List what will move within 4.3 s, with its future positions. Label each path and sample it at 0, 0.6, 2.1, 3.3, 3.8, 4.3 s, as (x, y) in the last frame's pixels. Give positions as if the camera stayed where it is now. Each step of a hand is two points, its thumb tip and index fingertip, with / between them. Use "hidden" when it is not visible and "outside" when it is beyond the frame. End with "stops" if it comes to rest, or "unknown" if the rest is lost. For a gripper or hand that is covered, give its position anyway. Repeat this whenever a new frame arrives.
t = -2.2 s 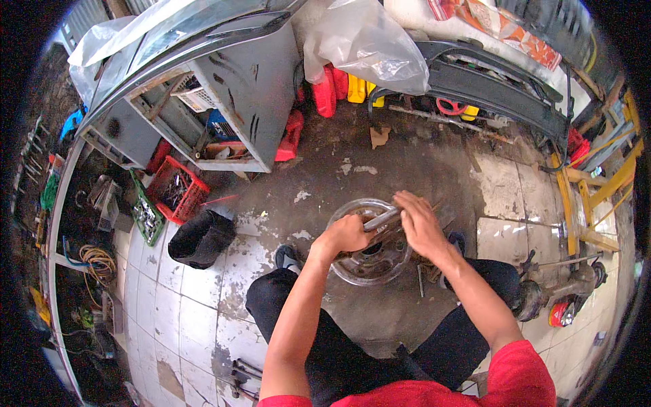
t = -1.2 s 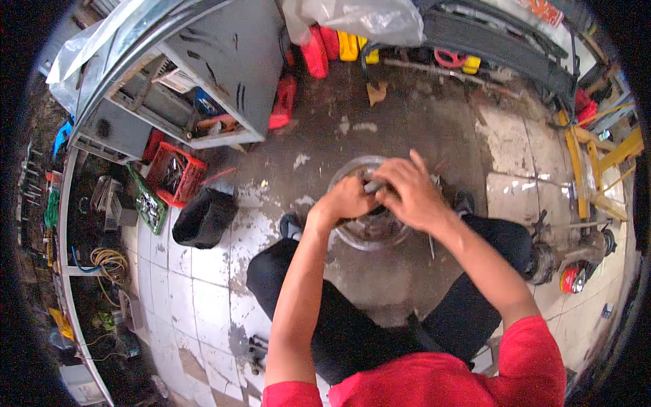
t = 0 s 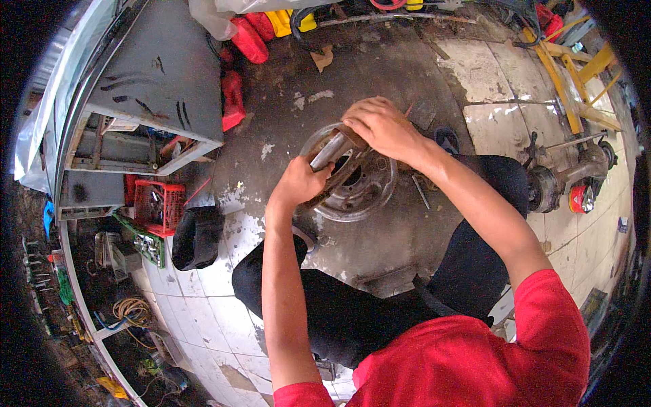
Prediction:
piece of brown sandpaper: (352, 134) (347, 137) (340, 153) (336, 157) (351, 141) (345, 133)
left hand: (329, 167)/(323, 156) (334, 167)/(325, 161) (340, 168)/(337, 149) (337, 169)/(330, 157) (338, 166)/(330, 156) (336, 167)/(331, 152)
right hand: (348, 122)/(347, 122) (341, 144)/(340, 130) (329, 162)/(336, 141) (325, 169)/(331, 145) (336, 141)/(346, 130) (345, 144)/(336, 133)

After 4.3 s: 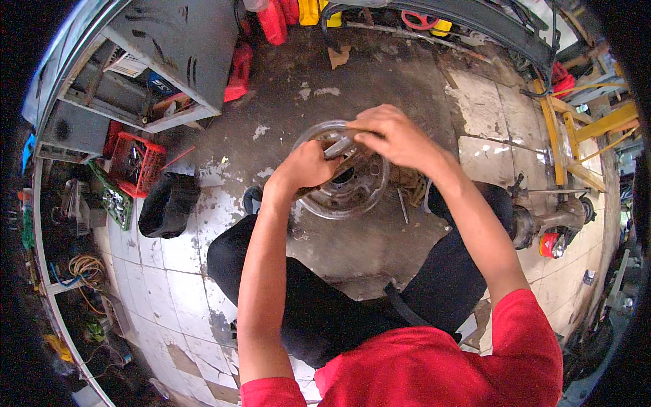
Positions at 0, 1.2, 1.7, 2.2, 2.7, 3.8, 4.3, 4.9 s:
rusty metal brake drum: (339, 156) (345, 155) (344, 150) (338, 156) (344, 149) (344, 149) (353, 147) (335, 151)
piece of brown sandpaper: (359, 129) (372, 135) (374, 130) (364, 133) (376, 129) (373, 124) (380, 119) (351, 136)
right hand: (357, 139)/(350, 127) (362, 126)/(365, 127) (364, 124)/(364, 119) (348, 134)/(352, 129) (364, 122)/(365, 122) (362, 122)/(364, 114) (374, 115)/(372, 116) (342, 141)/(343, 124)

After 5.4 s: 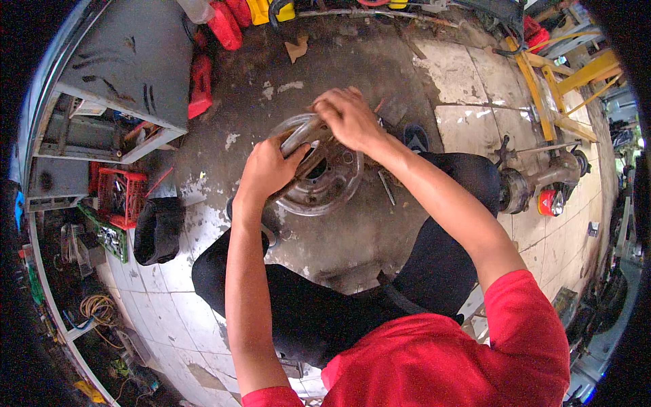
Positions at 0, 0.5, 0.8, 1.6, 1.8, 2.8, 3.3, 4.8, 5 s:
rusty metal brake drum: (305, 142) (296, 146) (307, 141) (302, 146) (298, 148) (299, 151) (305, 144) (291, 151) (298, 141)
piece of brown sandpaper: (320, 112) (310, 124) (323, 109) (323, 114) (314, 120) (305, 132) (323, 113) (302, 131) (312, 124)
left hand: (304, 146)/(295, 137) (302, 148)/(292, 139) (305, 147)/(295, 140) (303, 149)/(296, 135) (304, 145)/(296, 135) (305, 150)/(295, 139) (304, 151)/(296, 139) (298, 149)/(287, 133) (301, 143)/(292, 123)
right hand: (308, 115)/(314, 104) (295, 141)/(305, 113) (317, 114)/(330, 104) (304, 131)/(314, 110) (304, 135)/(304, 110) (305, 129)/(300, 126) (318, 113)/(313, 110) (294, 144)/(290, 112) (304, 133)/(302, 102)

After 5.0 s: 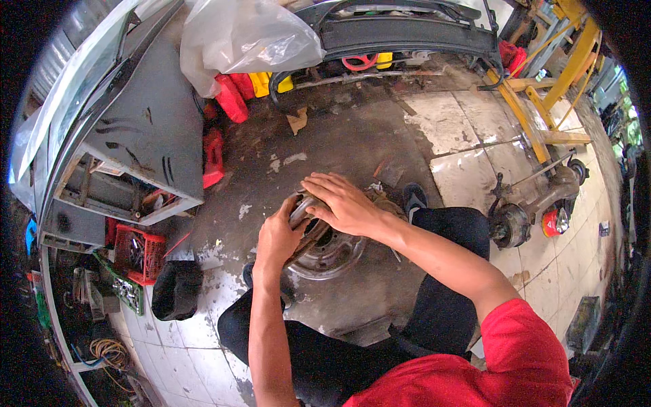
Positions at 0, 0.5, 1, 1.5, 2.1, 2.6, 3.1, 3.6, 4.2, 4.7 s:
rusty metal brake drum: (305, 216) (303, 223) (302, 222) (313, 221) (301, 231) (310, 229) (305, 220) (305, 216) (310, 222) (302, 226)
piece of brown sandpaper: (315, 200) (318, 200) (321, 199) (325, 195) (324, 202) (322, 208) (315, 198) (304, 183) (317, 199) hidden
left hand: (307, 217)/(298, 200) (304, 231)/(297, 216) (304, 228)/(293, 210) (319, 225)/(312, 212) (303, 239)/(297, 223) (317, 231)/(308, 219) (309, 221)/(301, 205) (307, 219)/(296, 204) (314, 225)/(303, 212) (299, 236)/(291, 222)
right hand: (309, 209)/(306, 181) (315, 204)/(308, 193) (312, 206)/(308, 192) (317, 194)/(314, 191) (313, 212)/(306, 197) (313, 213)/(313, 207) (315, 202)/(310, 192) (315, 191)/(310, 183) (313, 200)/(313, 194) (315, 198)/(311, 191)

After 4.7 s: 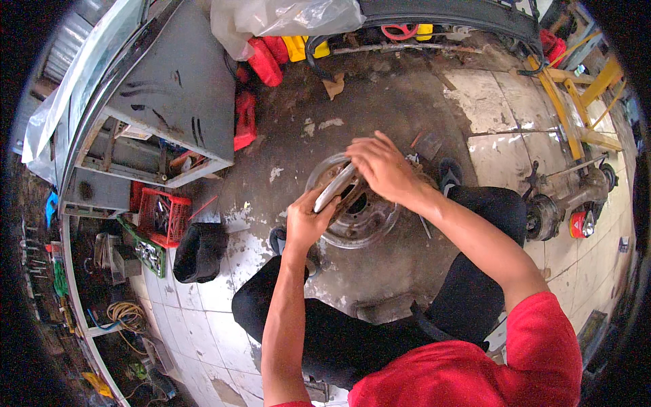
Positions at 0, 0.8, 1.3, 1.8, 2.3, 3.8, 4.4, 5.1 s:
rusty metal brake drum: (339, 190) (345, 193) (357, 180) (358, 179) (348, 185) stops
piece of brown sandpaper: hidden hidden hidden (383, 151) (379, 155) (370, 153) (373, 155) (367, 154)
left hand: (335, 200)/(327, 186) (346, 196)/(336, 178) (355, 190)/(345, 165) (352, 193)/(344, 166) (338, 204)/(330, 175) (351, 186)/(342, 179) (344, 193)/(335, 182) (344, 188)/(336, 177)
right hand: (355, 161)/(351, 154) (358, 170)/(356, 166) (370, 153)/(371, 153) (377, 152)/(380, 150) (367, 162)/(371, 151) (363, 151)/(368, 147) (375, 147)/(374, 150) (357, 157)/(362, 146)

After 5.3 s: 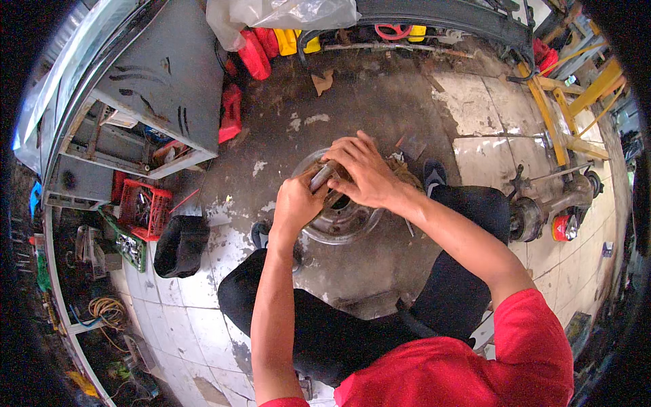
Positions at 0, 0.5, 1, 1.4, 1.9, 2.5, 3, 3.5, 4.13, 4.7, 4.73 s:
piece of brown sandpaper: (339, 169) (344, 163) (335, 169) (340, 162) (349, 149) (342, 160) (342, 156) (327, 156) (344, 157) (357, 148) (356, 149)
left hand: (328, 183)/(323, 169) (310, 195)/(303, 192) (329, 183)/(321, 165) (330, 178)/(316, 166) (329, 175)/(319, 162) (329, 181)/(316, 168) (330, 180)/(322, 164) (326, 181)/(317, 160) (328, 177)/(320, 165) stops
right hand: (327, 185)/(330, 156) (332, 174)/(333, 152) (328, 181)/(329, 158) (330, 171)/(336, 149) (339, 155)/(342, 143) (336, 160)/(332, 155) (334, 155)/(334, 154) (335, 160)/(330, 150) (348, 158)/(341, 144) (354, 150)/(352, 141) (352, 152)/(350, 142)

